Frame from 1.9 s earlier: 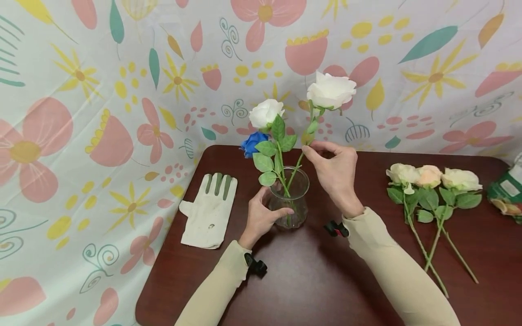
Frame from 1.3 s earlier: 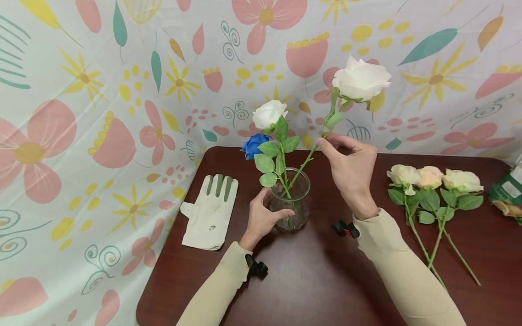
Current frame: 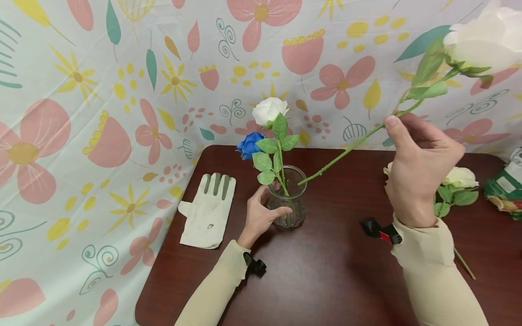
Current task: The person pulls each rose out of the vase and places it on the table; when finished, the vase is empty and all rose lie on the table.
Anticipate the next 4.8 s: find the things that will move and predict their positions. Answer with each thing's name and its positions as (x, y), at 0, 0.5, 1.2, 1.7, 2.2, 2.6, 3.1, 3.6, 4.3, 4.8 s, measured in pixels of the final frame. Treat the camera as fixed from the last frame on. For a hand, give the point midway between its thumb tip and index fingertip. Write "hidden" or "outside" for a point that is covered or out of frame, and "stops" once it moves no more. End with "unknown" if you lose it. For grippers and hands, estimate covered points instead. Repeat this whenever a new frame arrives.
white rose with few leaves: (408, 110) (434, 122) (403, 165) (387, 192) (381, 202) (381, 206) (379, 206) (376, 207) (359, 192) (359, 192)
right hand: (400, 115) (429, 128) (412, 163) (393, 186) (389, 196) (388, 202) (387, 204) (388, 193) (367, 177) (332, 168)

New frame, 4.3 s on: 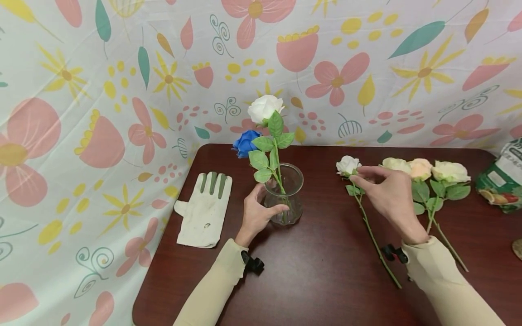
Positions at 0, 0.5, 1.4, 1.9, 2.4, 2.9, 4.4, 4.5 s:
white rose with broad leaves: (275, 139) (275, 139) (275, 139) (275, 139) (277, 138) (284, 133) (333, 109) (341, 107)
right hand: (363, 174) (328, 166) (290, 157) (284, 156) (288, 153) (292, 145) (338, 113) (345, 111)

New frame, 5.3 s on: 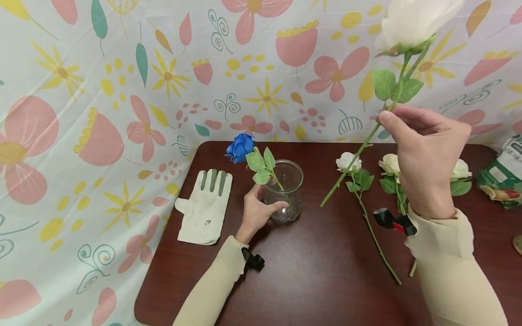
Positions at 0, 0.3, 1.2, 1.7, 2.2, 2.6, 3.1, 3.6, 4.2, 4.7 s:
white rose with broad leaves: (392, 105) (387, 140) (380, 184) (379, 194) stops
right hand: (394, 110) (392, 138) (387, 179) (388, 190) (388, 192) (389, 190) (378, 179) (345, 174) (293, 173) (281, 180)

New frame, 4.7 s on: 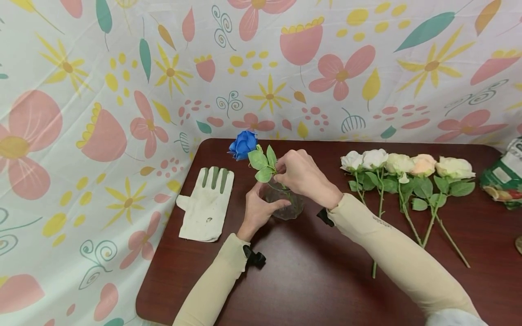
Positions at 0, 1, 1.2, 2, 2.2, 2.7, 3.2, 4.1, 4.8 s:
blue rose: (261, 158) (262, 161) (264, 160) (283, 148) (289, 145) (305, 136) (333, 129) (350, 152) (362, 167)
right hand: (283, 179) (284, 171) (285, 168) (298, 156) (303, 153) (312, 149) (341, 136) unknown

